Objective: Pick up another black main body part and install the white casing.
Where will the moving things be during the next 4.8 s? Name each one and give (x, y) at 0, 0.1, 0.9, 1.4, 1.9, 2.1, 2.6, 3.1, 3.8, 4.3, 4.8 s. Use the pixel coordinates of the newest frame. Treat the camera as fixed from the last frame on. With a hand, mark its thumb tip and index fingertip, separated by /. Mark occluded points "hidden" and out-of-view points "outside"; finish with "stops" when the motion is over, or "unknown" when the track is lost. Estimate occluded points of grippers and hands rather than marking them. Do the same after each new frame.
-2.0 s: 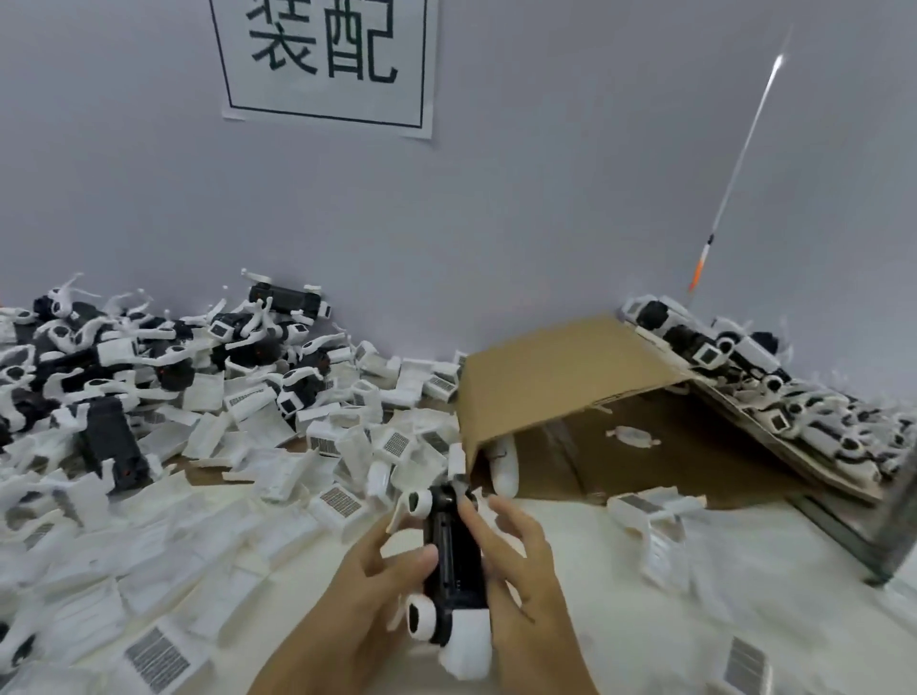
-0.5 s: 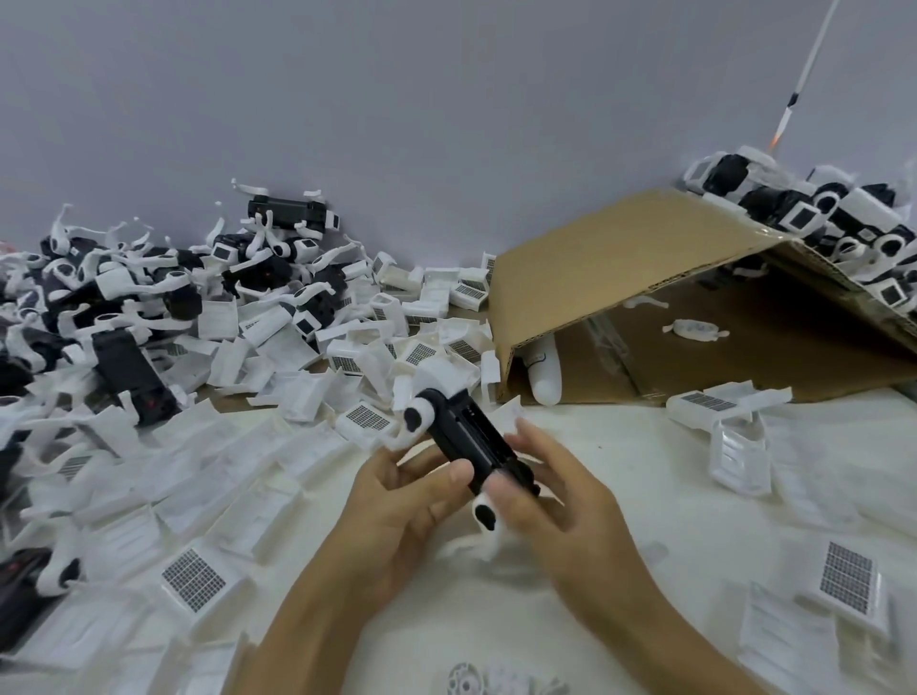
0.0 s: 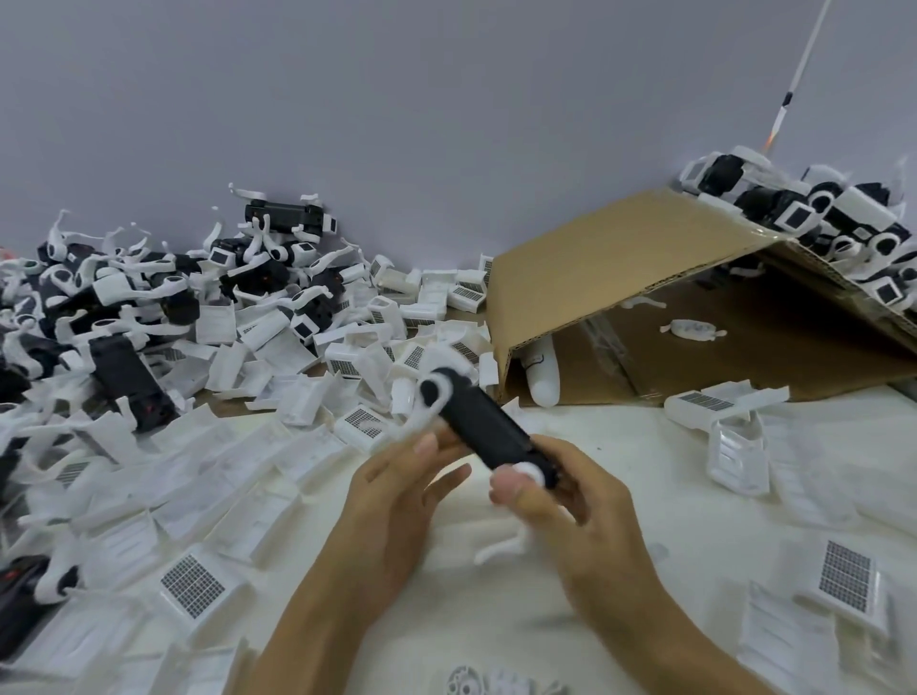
black toy robot dog body with white legs: (487, 427) (536, 420) (463, 438) (501, 467) (487, 463) (489, 465) (488, 466) (500, 449) (396, 423) (426, 430) (462, 455)
white casing with grid pattern: (502, 420) (502, 420) (502, 420) (502, 420) (502, 420) (502, 420) (502, 420) (502, 420) (502, 420) (506, 445) (497, 435)
left hand: (454, 441)/(475, 436) (439, 438)/(469, 456) (455, 470)/(463, 419) (475, 451)/(503, 447) (458, 449)/(498, 452) (458, 450)/(496, 453) (458, 452)/(495, 455) (441, 426)/(492, 436) (369, 411)/(419, 403) (413, 423)/(424, 419) (473, 451)/(460, 422)
right hand: (502, 462)/(493, 443) (574, 427)/(504, 452) (523, 509)/(470, 465) (498, 477)/(469, 422) (493, 530)/(457, 443) (496, 534)/(457, 444) (493, 527)/(459, 449) (491, 482)/(492, 411) (495, 486)/(532, 392) (527, 437)/(516, 439) (520, 430)/(498, 432)

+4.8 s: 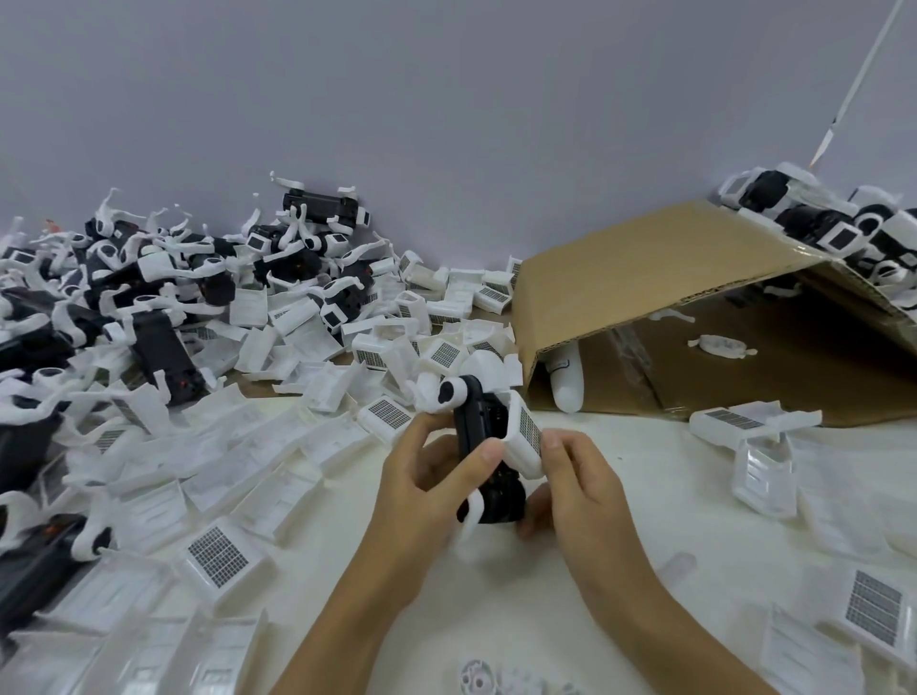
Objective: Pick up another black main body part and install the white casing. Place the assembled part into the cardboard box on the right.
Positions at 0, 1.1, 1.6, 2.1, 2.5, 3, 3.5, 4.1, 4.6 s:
black toy robot dog body with white legs: (487, 451) (486, 453) (502, 457) (510, 452) (516, 459) (510, 452) (801, 300) (830, 171) (830, 171)
white casing with grid pattern: (523, 434) (504, 447) (510, 459) (516, 459) (519, 462) (506, 448) (757, 236) hidden hidden
left hand: (500, 448)/(487, 419) (497, 441)/(490, 404) (507, 438)/(520, 411) (500, 432)/(523, 399) (502, 436)/(523, 406) (502, 430)/(493, 411) (442, 424)/(455, 452) (451, 428)/(458, 455) (367, 347)/(375, 351)
right hand: (545, 432)/(522, 433) (495, 472)/(515, 406) (525, 452)/(502, 430) (533, 443)/(507, 421) (533, 444)/(504, 438) (502, 437)/(496, 415) (736, 254)/(722, 273) (483, 436)/(479, 448) (450, 431)/(450, 449)

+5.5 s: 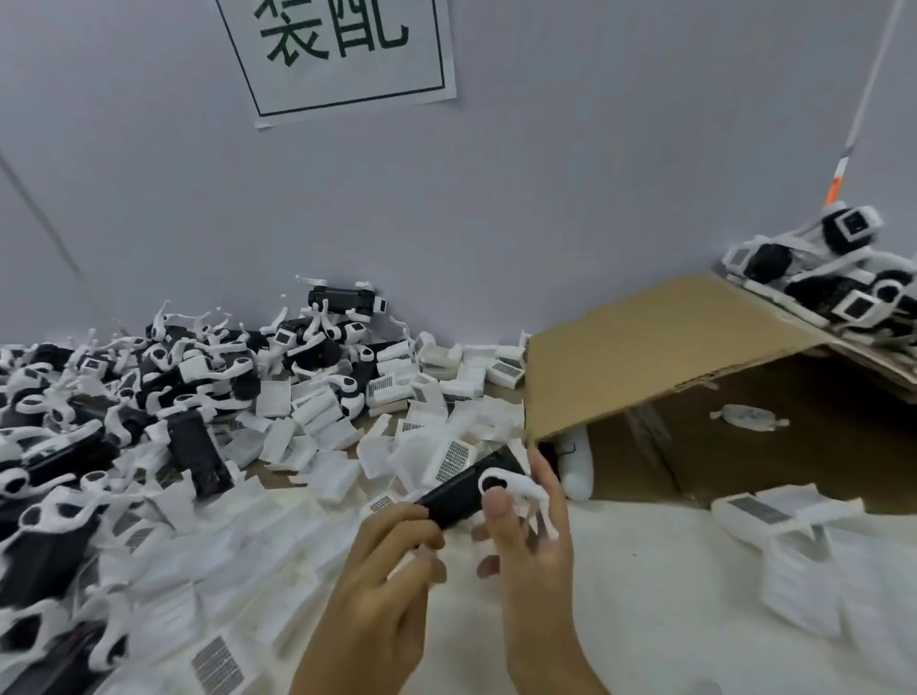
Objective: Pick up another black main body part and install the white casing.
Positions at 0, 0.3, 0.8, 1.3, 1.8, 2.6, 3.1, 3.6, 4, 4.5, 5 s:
black toy robot dog body with white legs: (467, 492) (448, 512) (391, 501) (393, 511) (432, 531) (407, 539) (361, 549) (388, 530) (385, 528) (381, 527) (376, 531)
left hand: (426, 552)/(431, 583) (435, 577)/(440, 621) (378, 534)/(397, 517) (383, 531)/(384, 511) (419, 559)/(411, 506) (429, 549)/(374, 559) (326, 511)/(381, 510) (357, 508)/(416, 506) (346, 506)/(414, 510) (336, 508)/(410, 507) (333, 510)/(356, 497)
right hand: (481, 495)/(516, 442) (439, 538)/(477, 472) (373, 588)/(420, 490) (369, 608)/(408, 515) (355, 605)/(417, 479) (482, 501)/(433, 497) (357, 631)/(361, 579) (354, 624)/(371, 574) (358, 614)/(366, 584) (357, 616)/(366, 587) (452, 547)/(455, 453)

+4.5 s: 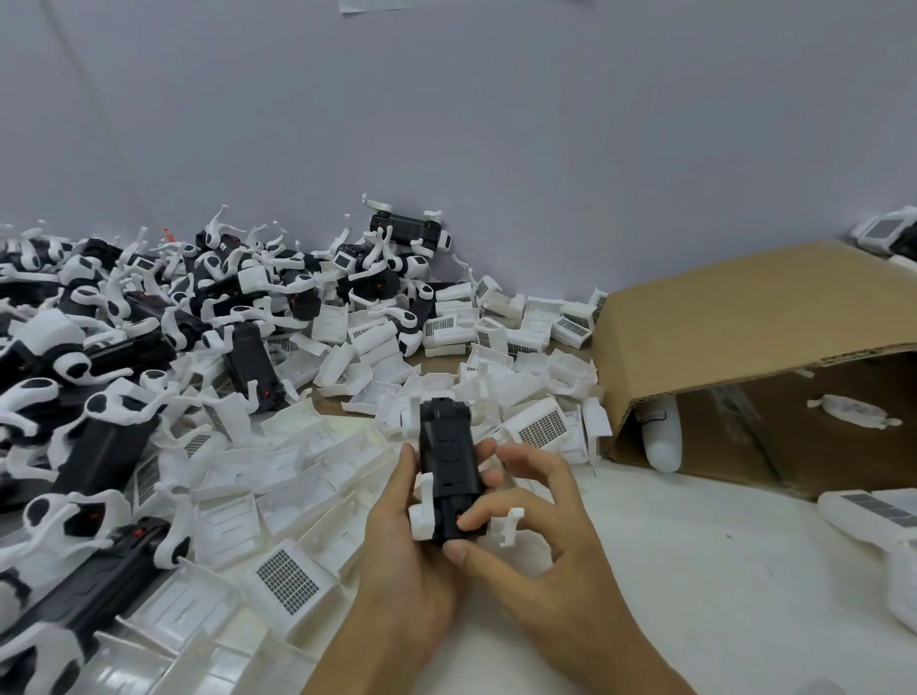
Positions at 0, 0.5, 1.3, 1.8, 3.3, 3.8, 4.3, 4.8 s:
black toy robot dog body with white legs: (450, 469) (439, 472) (444, 452) (439, 447) (496, 467) (507, 477) (512, 475) (795, 417)
white casing with grid pattern: (539, 427) (539, 427) (517, 445) (523, 434) (502, 467) (507, 477) (513, 477) (796, 400)
left hand: (414, 441)/(493, 451) (422, 442)/(429, 433) (468, 467)/(372, 414) (466, 459)/(372, 402) (486, 451)/(480, 417) (500, 458)/(503, 428) (495, 468)/(499, 442) (461, 448)/(473, 470)
right hand: (445, 555)/(458, 527) (541, 499)/(558, 400) (479, 520)/(526, 411) (529, 464)/(528, 431) (521, 470)/(503, 430) (510, 472)/(486, 447) (503, 471)/(494, 440) (768, 403)/(779, 421)

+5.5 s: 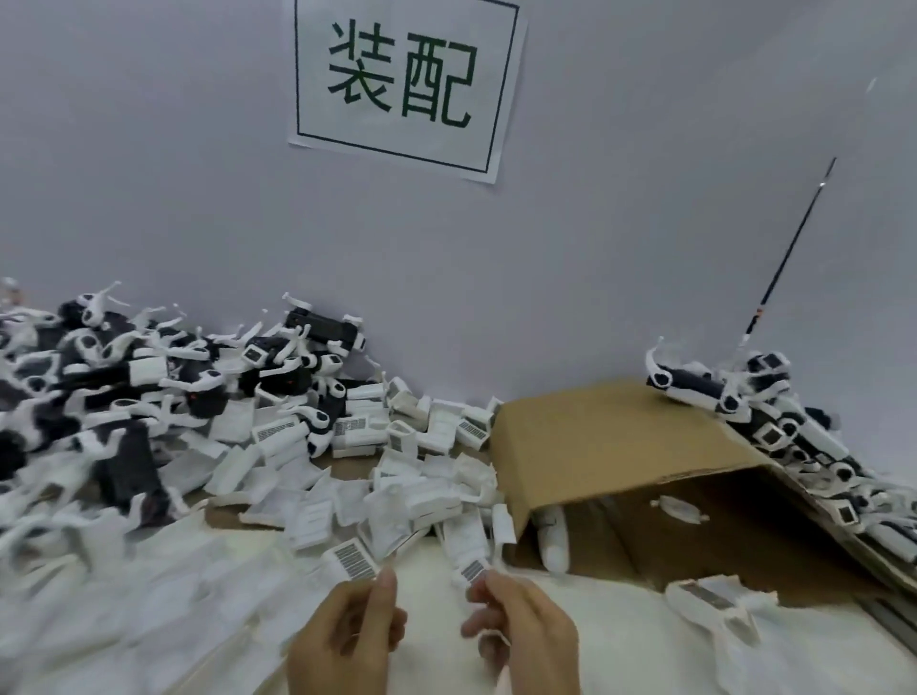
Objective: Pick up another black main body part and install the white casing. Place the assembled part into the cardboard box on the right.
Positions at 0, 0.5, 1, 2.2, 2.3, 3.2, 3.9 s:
black toy robot dog body with white legs: (133, 473) (133, 473) (129, 466) (401, 599) (378, 579) (412, 619) (384, 573)
left hand: (388, 572)/(397, 605) (373, 579)/(383, 569) (134, 462)/(121, 441) (414, 614)/(399, 585) (402, 603)/(379, 568) (340, 560)/(384, 586) (364, 575)/(372, 567)
right hand: (480, 579)/(471, 610) (477, 566)/(480, 646) (468, 568)/(460, 636) (427, 639)/(417, 577) (415, 632)/(403, 568) (441, 599)/(417, 594) (379, 675)/(409, 565)

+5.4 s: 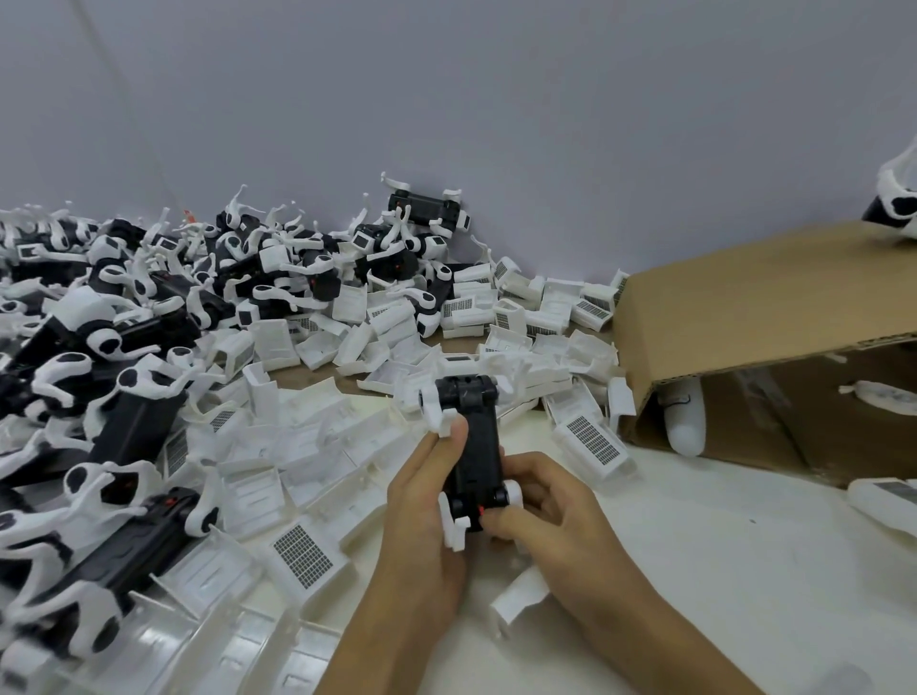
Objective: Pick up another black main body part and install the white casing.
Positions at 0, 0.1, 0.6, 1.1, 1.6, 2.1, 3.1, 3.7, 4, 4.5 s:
black toy robot dog body with white legs: (471, 449) (470, 449) (471, 450) (473, 453) (413, 444) (480, 431) (439, 431) (469, 427) (497, 440) (503, 443)
white casing with grid pattern: (592, 443) (592, 443) (592, 443) (592, 443) (564, 453) (537, 424) (591, 420) (502, 407) (548, 439) (538, 440)
left hand: (470, 419)/(498, 434) (469, 419)/(499, 435) (466, 421)/(499, 439) (446, 439)/(514, 427) (396, 414)/(435, 405) (496, 449)/(451, 401) (470, 427)/(392, 389) (464, 437)/(442, 372) (499, 455)/(488, 379) (512, 455)/(502, 383)
right hand: (487, 527)/(474, 482) (479, 513)/(475, 479) (475, 513)/(476, 479) (483, 509)/(461, 465) (550, 483)/(555, 443) (544, 439)/(541, 412) (584, 428)/(575, 405) (547, 443)/(531, 430) (519, 454)/(538, 447) (519, 469)/(520, 432)

